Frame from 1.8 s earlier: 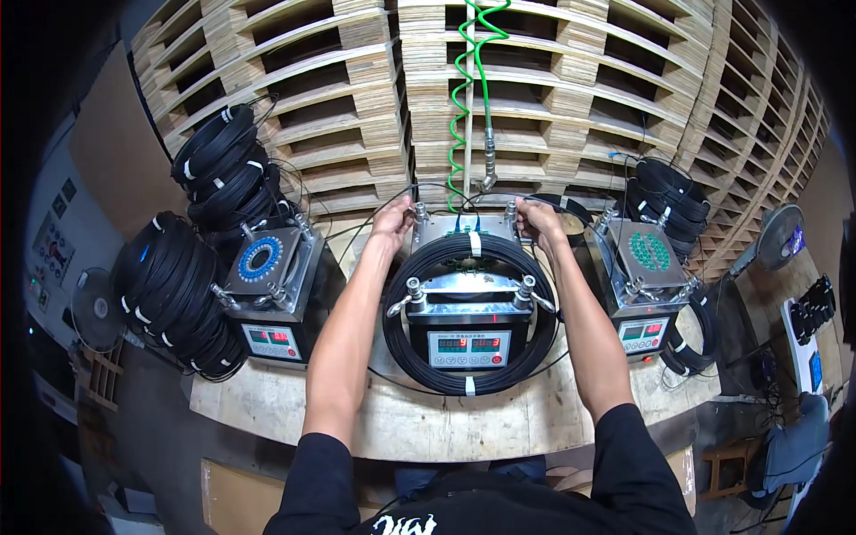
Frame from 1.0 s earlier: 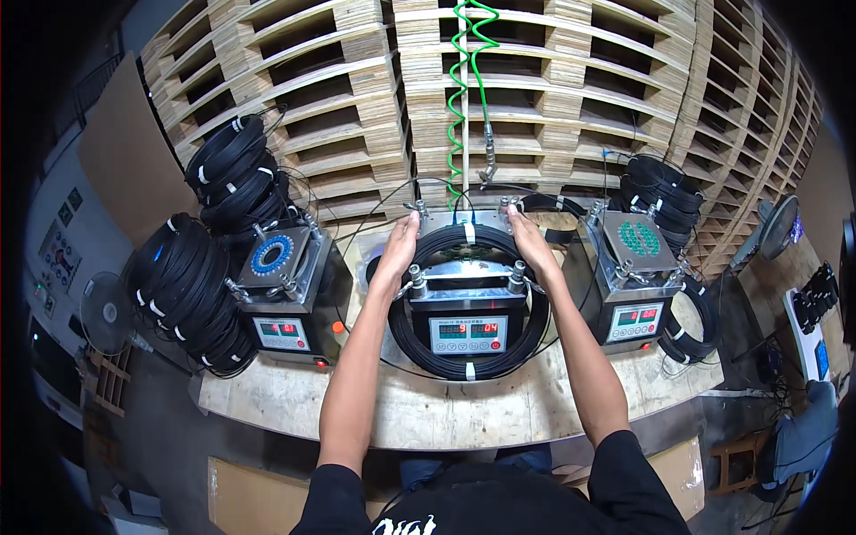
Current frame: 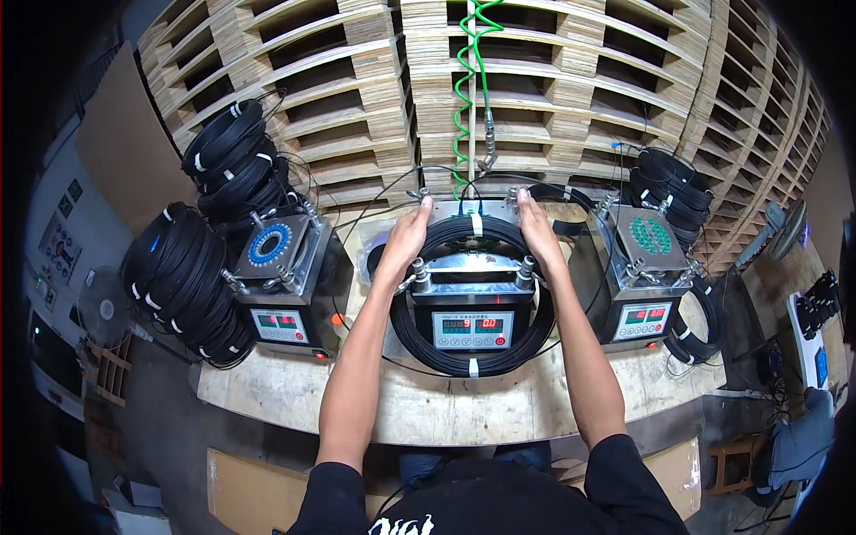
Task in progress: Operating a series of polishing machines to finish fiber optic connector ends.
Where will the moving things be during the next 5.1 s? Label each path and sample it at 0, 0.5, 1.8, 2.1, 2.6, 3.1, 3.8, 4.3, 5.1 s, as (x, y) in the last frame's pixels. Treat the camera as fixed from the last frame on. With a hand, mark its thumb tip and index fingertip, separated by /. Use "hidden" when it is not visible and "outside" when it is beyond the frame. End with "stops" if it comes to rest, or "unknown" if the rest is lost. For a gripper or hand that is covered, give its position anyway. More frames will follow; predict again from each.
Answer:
right hand: (521, 193)/(515, 196) (527, 189)/(513, 201) (527, 191)/(513, 204) (525, 190)/(513, 199) (525, 190)/(514, 200) (512, 195)/(511, 201) (499, 206)/(506, 203) stops

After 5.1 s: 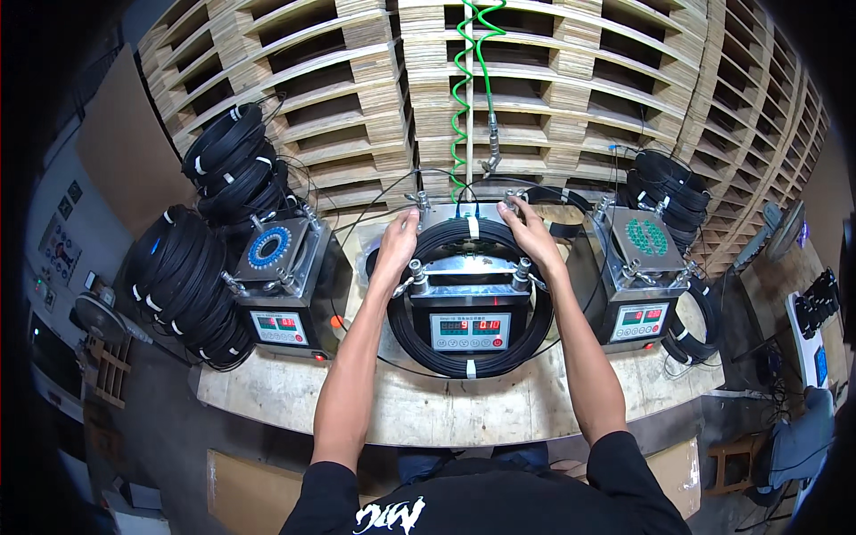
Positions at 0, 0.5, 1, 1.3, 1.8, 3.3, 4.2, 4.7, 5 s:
left hand: (413, 210)/(413, 215) (417, 210)/(415, 218) (415, 210)/(414, 218) (415, 210)/(414, 218) (401, 203)/(411, 215) (420, 184)/(415, 189) (419, 188)/(410, 191) (403, 186)/(408, 191) (404, 184)/(410, 184)
right hand: (500, 206)/(511, 199) (501, 207)/(505, 200) (502, 205)/(507, 201) (504, 203)/(510, 199) (531, 191)/(516, 198) (517, 184)/(512, 188) (516, 186)/(510, 190) (522, 181)/(511, 186) (521, 182)/(515, 177)

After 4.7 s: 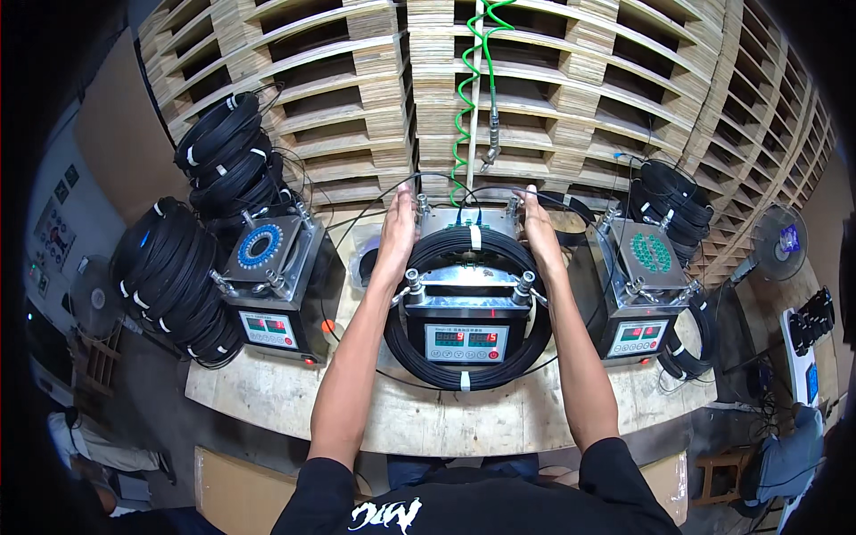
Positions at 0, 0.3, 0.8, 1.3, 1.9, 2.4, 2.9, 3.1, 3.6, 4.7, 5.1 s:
left hand: (403, 188)/(408, 192) (405, 186)/(410, 185) (408, 186)/(413, 193) (413, 189)/(407, 194) (418, 191)/(405, 191) (418, 192)/(400, 194) (422, 192)/(399, 193) (421, 192)/(400, 192) (426, 193)/(398, 192) stops
right hand: (529, 189)/(516, 192) (528, 190)/(520, 183) (524, 193)/(519, 189) (525, 193)/(520, 193) (520, 195)/(523, 194) (519, 194)/(522, 194) (514, 196)/(519, 195) stops

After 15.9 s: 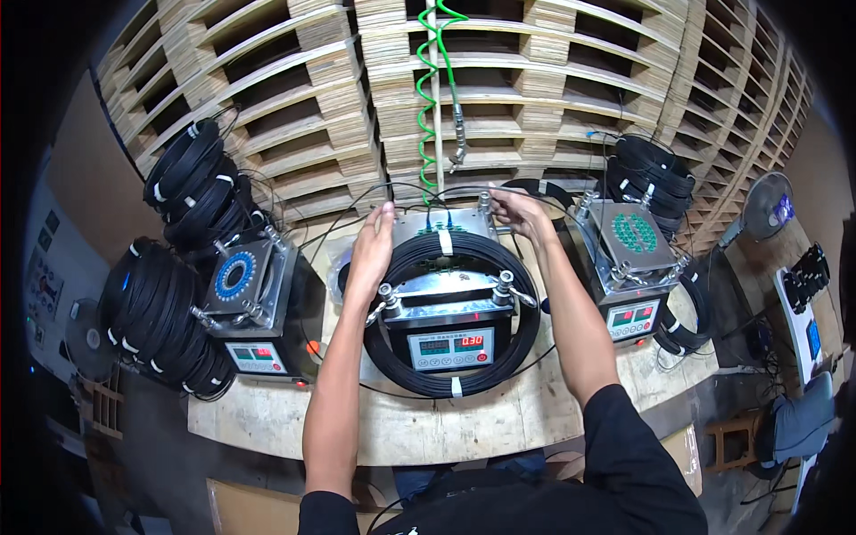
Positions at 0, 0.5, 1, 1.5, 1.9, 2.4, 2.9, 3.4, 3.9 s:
metal clamp lever: (377, 308) (377, 308) (377, 308) (377, 308) (377, 308) (377, 308) (377, 308) (378, 304) (402, 304)
left hand: (388, 205)/(380, 209) (385, 207)/(380, 212) (393, 205)/(386, 207) (373, 196)/(386, 202) (378, 190)/(388, 196) (387, 183)/(400, 195) (369, 273)/(368, 262) (372, 306)/(370, 311) (429, 307)/(406, 309)
right hand: (489, 188)/(489, 197) (498, 189)/(491, 184) (467, 186)/(468, 186) (471, 217)/(475, 196) (496, 220)/(492, 210) (489, 222)/(484, 214) (496, 216)/(493, 210) (496, 218)/(490, 214) (503, 219)/(501, 210)

